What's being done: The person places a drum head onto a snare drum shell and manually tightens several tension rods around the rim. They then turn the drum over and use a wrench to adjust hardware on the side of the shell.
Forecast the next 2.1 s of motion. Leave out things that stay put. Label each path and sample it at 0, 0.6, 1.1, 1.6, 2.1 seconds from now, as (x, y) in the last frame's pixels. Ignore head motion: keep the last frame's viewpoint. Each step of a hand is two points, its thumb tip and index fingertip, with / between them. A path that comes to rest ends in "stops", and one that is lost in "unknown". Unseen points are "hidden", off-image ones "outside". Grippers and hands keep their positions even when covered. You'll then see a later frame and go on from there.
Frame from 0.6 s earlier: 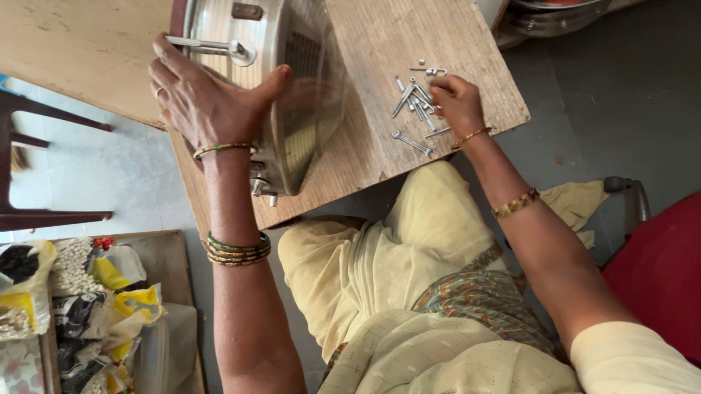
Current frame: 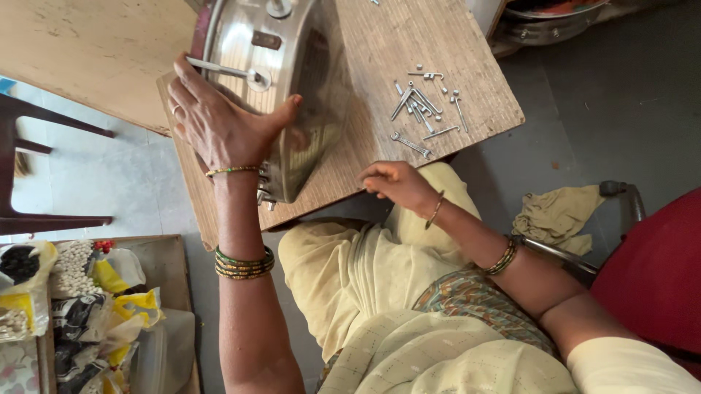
snare drum with metal shell, red rim and white head: (268, 88) (316, 114) (308, 123) (291, 115) (290, 119)
left hand: (295, 100)/(171, 58) (352, 171)/(273, 91) (354, 193)/(324, 159) (333, 198)/(292, 167) (333, 206)/(296, 174)
right hand: (367, 183)/(361, 179) (367, 152)/(384, 106) (358, 177)/(354, 162) (337, 179)/(339, 162) (357, 173)/(359, 152)

